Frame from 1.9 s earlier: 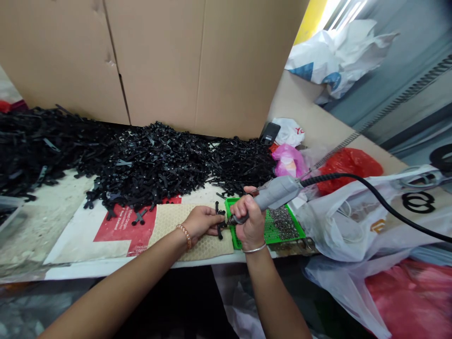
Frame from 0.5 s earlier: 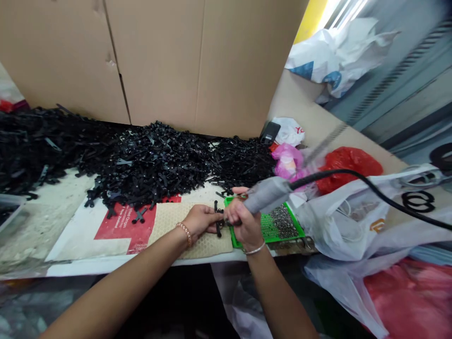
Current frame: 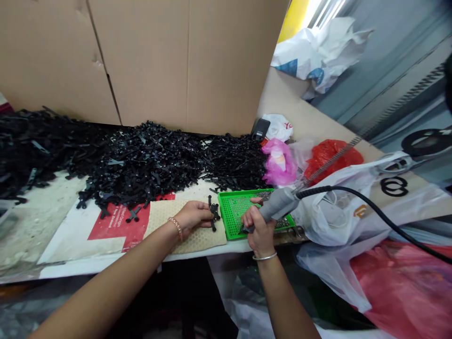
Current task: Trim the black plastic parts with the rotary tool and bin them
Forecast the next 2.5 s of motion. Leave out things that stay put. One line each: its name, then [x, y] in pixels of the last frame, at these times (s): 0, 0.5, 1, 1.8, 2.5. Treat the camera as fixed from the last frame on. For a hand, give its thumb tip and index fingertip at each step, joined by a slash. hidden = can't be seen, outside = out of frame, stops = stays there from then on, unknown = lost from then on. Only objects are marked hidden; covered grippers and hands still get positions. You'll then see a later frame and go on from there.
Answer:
grey corded rotary tool: [272, 209] [268, 208] [269, 208] [252, 182] [252, 185]
right hand: [251, 206]/[253, 202] [248, 207]/[250, 203] [249, 204]/[253, 197] [234, 179]/[235, 176] [234, 181]/[236, 178]

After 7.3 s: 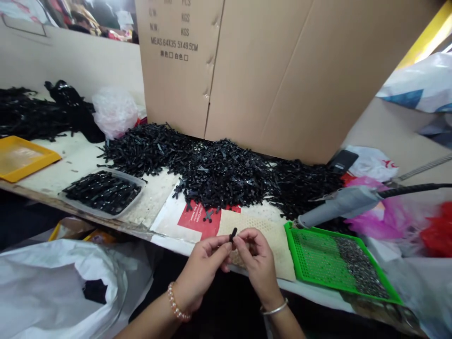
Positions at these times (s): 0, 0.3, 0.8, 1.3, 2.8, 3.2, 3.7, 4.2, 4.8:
black plastic cross piece: [208, 216] [208, 216] [208, 216] [208, 216] [235, 249] [240, 254] [238, 253] [235, 244] [235, 243]
flat black plastic strip: [232, 235] [230, 241] [237, 248] [238, 247] [231, 272] [242, 279] [240, 273] [235, 262] [234, 261]
thin black plastic link: [235, 244] [239, 260] [241, 261] [232, 246] [227, 286] [239, 294] [237, 290] [234, 278] [232, 275]
left hand: [238, 245]/[238, 242] [235, 253]/[237, 254] [241, 260]/[241, 260] [240, 248]/[239, 256] [233, 270]/[234, 280] [245, 278]/[244, 288] [242, 270]/[240, 281] [241, 262]/[238, 273] [238, 259]/[237, 267]
right hand: [236, 240]/[237, 242] [239, 264]/[233, 251] [248, 270]/[244, 266] [244, 267]/[237, 256] [240, 249]/[237, 246] [246, 258]/[242, 254] [246, 256]/[240, 252] [239, 252]/[238, 243] [240, 250]/[238, 242]

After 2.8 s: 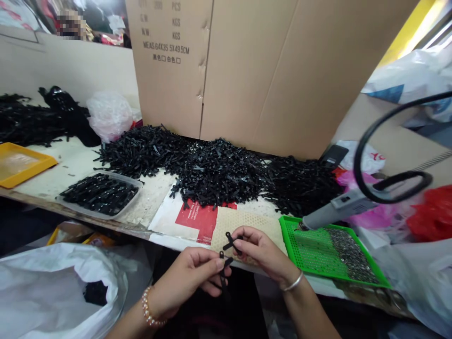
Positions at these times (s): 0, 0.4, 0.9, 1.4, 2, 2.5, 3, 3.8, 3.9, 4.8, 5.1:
grey corded rotary tool: [338, 208] [338, 208] [338, 208] [338, 208] [338, 208] [338, 208] [338, 208] [347, 213] [333, 202] stops
black plastic cross piece: [231, 243] [236, 248] [234, 247] [231, 238] [231, 237] [227, 232] [224, 239] [251, 234] [261, 234] [275, 238] [275, 237]
flat black plastic strip: [227, 264] [237, 269] [235, 264] [230, 254] [229, 253] [225, 248] [220, 245] hidden hidden hidden hidden
thin black plastic link: [223, 276] [234, 283] [232, 280] [229, 269] [228, 267] [223, 260] [217, 243] [249, 231] [262, 231] [275, 237] [275, 237]
left hand: [227, 260]/[230, 271] [240, 267]/[239, 278] [237, 261]/[236, 272] [236, 254]/[234, 265] [233, 251]/[233, 260] [230, 246]/[226, 255] [224, 242]/[221, 238] [260, 233]/[251, 231] [274, 231]/[263, 229] [288, 240]/[275, 234] [287, 239]/[276, 234]
right hand: [235, 242]/[233, 240] [241, 249]/[237, 247] [240, 247]/[235, 245] [234, 244]/[233, 237] [234, 242]/[233, 236] [230, 238]/[230, 229] [228, 248]/[225, 232] [304, 235]/[341, 224] [302, 217]/[328, 201] [315, 196]/[309, 197] [312, 197]/[307, 197]

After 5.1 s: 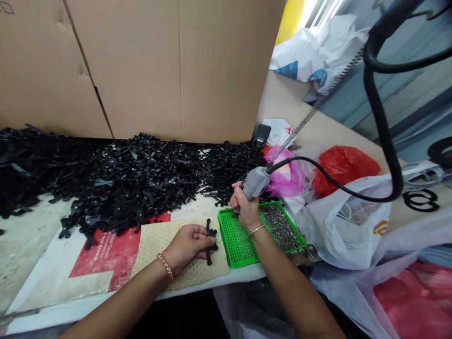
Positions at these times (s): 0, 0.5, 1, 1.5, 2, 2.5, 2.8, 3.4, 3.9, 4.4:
grey corded rotary tool: [251, 187] [252, 187] [271, 189] [244, 201] [244, 200] [232, 199] [233, 200] [258, 193] [254, 192] [254, 191]
right hand: [236, 187]/[235, 187] [235, 188]/[234, 187] [252, 185]/[247, 177] [229, 195]/[225, 193] [227, 197]/[224, 194] [217, 202]/[216, 201] [221, 201]/[217, 195] [241, 190]/[240, 187] [238, 190]/[238, 188] [237, 190]/[237, 188]

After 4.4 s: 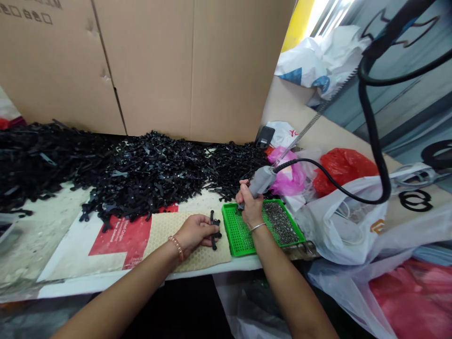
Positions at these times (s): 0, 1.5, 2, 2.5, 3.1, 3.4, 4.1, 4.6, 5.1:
grey corded rotary tool: [258, 185] [254, 201] [253, 202] [253, 203] [244, 200] [258, 198] [258, 184] stops
right hand: [242, 185]/[242, 183] [236, 202]/[233, 198] [234, 203]/[232, 200] [233, 205]/[231, 200] [225, 210]/[221, 208] [237, 199]/[234, 194] [243, 184]/[242, 183] stops

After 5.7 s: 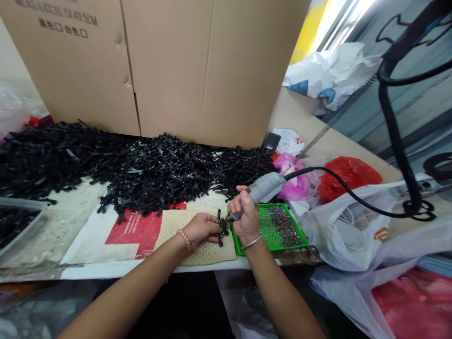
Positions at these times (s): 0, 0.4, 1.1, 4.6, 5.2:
grey corded rotary tool: [259, 193] [256, 194] [257, 195] hidden [270, 205]
black plastic cross piece: [223, 227] [223, 227] [223, 227] outside hidden
left hand: [227, 232]/[224, 228] [227, 232]/[223, 228] [227, 232]/[222, 228] [7, 225]/[11, 223] [68, 187]/[75, 184]

